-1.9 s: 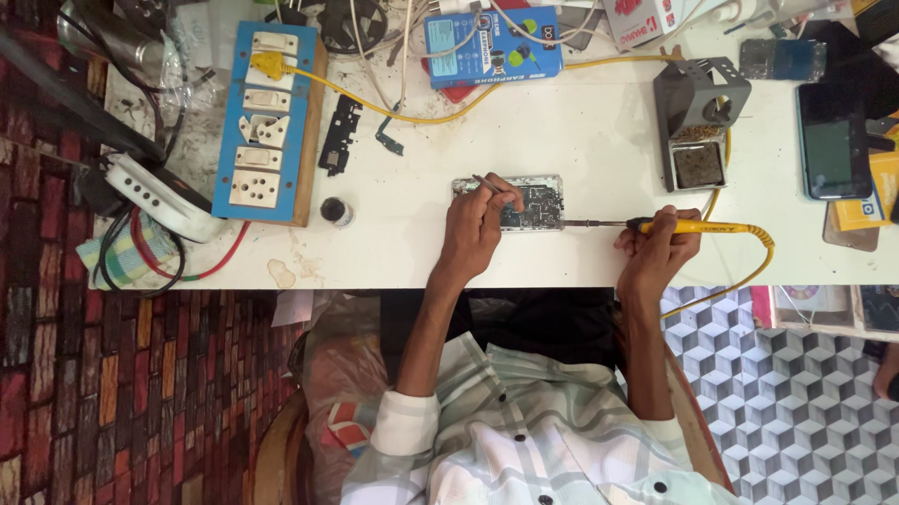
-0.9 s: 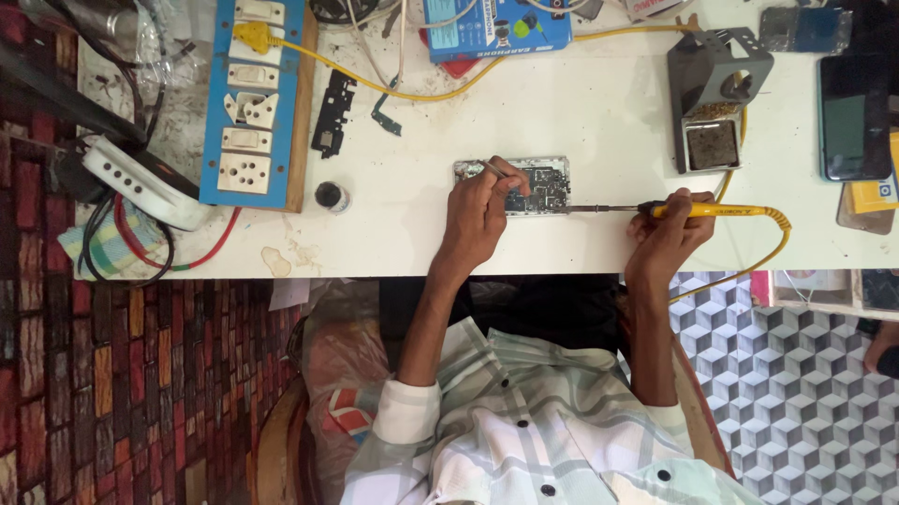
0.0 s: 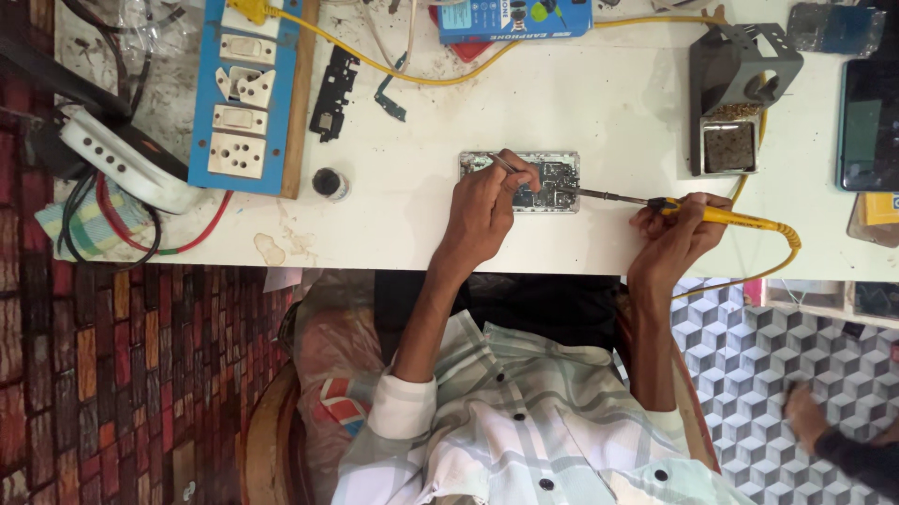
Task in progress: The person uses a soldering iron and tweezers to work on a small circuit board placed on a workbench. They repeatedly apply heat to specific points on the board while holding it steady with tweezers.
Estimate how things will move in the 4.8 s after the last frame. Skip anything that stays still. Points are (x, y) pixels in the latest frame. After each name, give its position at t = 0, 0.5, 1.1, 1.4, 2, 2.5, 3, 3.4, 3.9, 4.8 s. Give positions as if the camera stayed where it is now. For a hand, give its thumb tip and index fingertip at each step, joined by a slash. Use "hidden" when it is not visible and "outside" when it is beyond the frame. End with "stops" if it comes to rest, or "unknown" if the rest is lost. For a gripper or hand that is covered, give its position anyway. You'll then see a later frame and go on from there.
left hand: (515, 172)/(522, 177) (517, 171)/(528, 176) (517, 174)/(524, 178) (519, 171)/(527, 181) (527, 173)/(536, 185) stops

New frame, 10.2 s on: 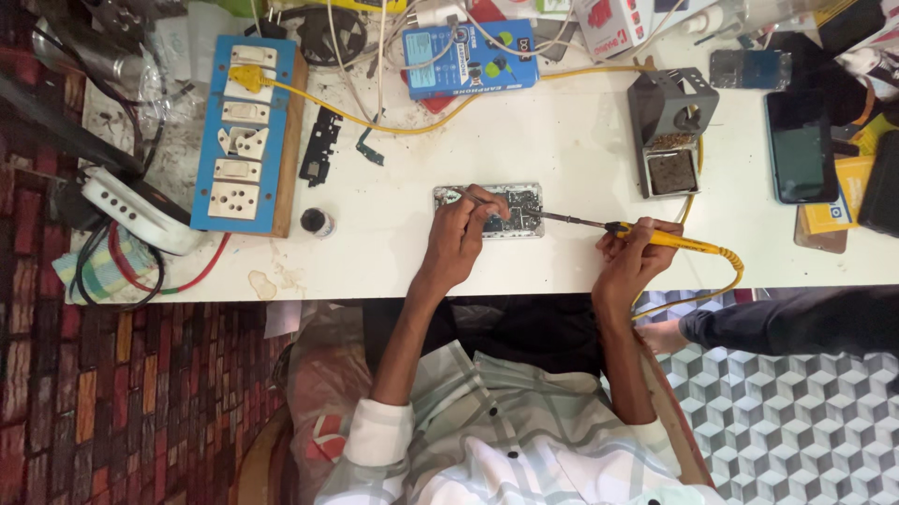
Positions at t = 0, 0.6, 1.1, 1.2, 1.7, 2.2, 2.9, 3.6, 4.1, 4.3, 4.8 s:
metal tweezers: (483, 205) (483, 202) (494, 153) (574, 125) (487, 163) (439, 184) (472, 188) (469, 198) stops
left hand: (487, 204)/(495, 209) (491, 199)/(497, 206) (505, 148)/(537, 160) (550, 107)/(597, 108) (612, 35)/outside (436, 172)/(458, 163) (473, 177)/(501, 181) (480, 198)/(494, 194) stops

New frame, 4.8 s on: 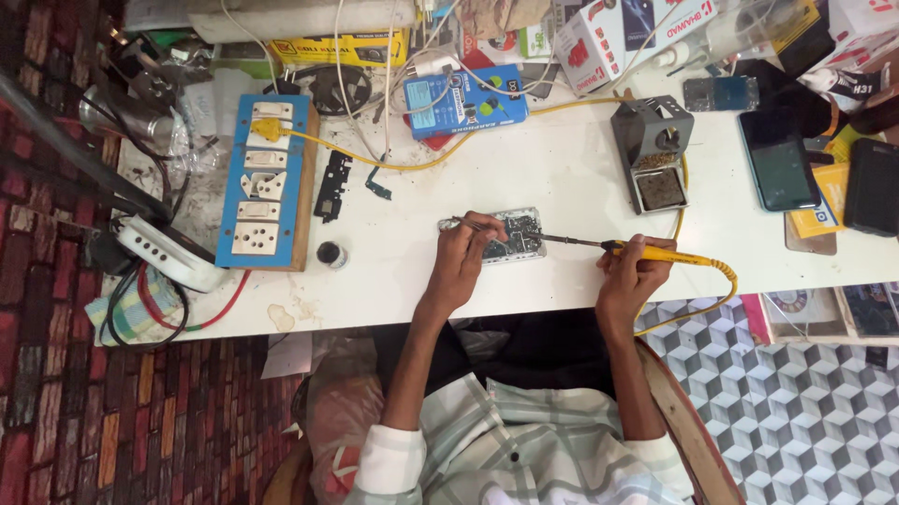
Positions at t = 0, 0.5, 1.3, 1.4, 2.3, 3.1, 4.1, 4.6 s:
right hand: (640, 234)/(639, 240) (641, 237)/(639, 243) (642, 235)/(641, 243) (643, 234)/(641, 243) (643, 237)/(639, 246) (645, 238)/(642, 248) (647, 247)/(644, 257) (656, 243)/(649, 249)

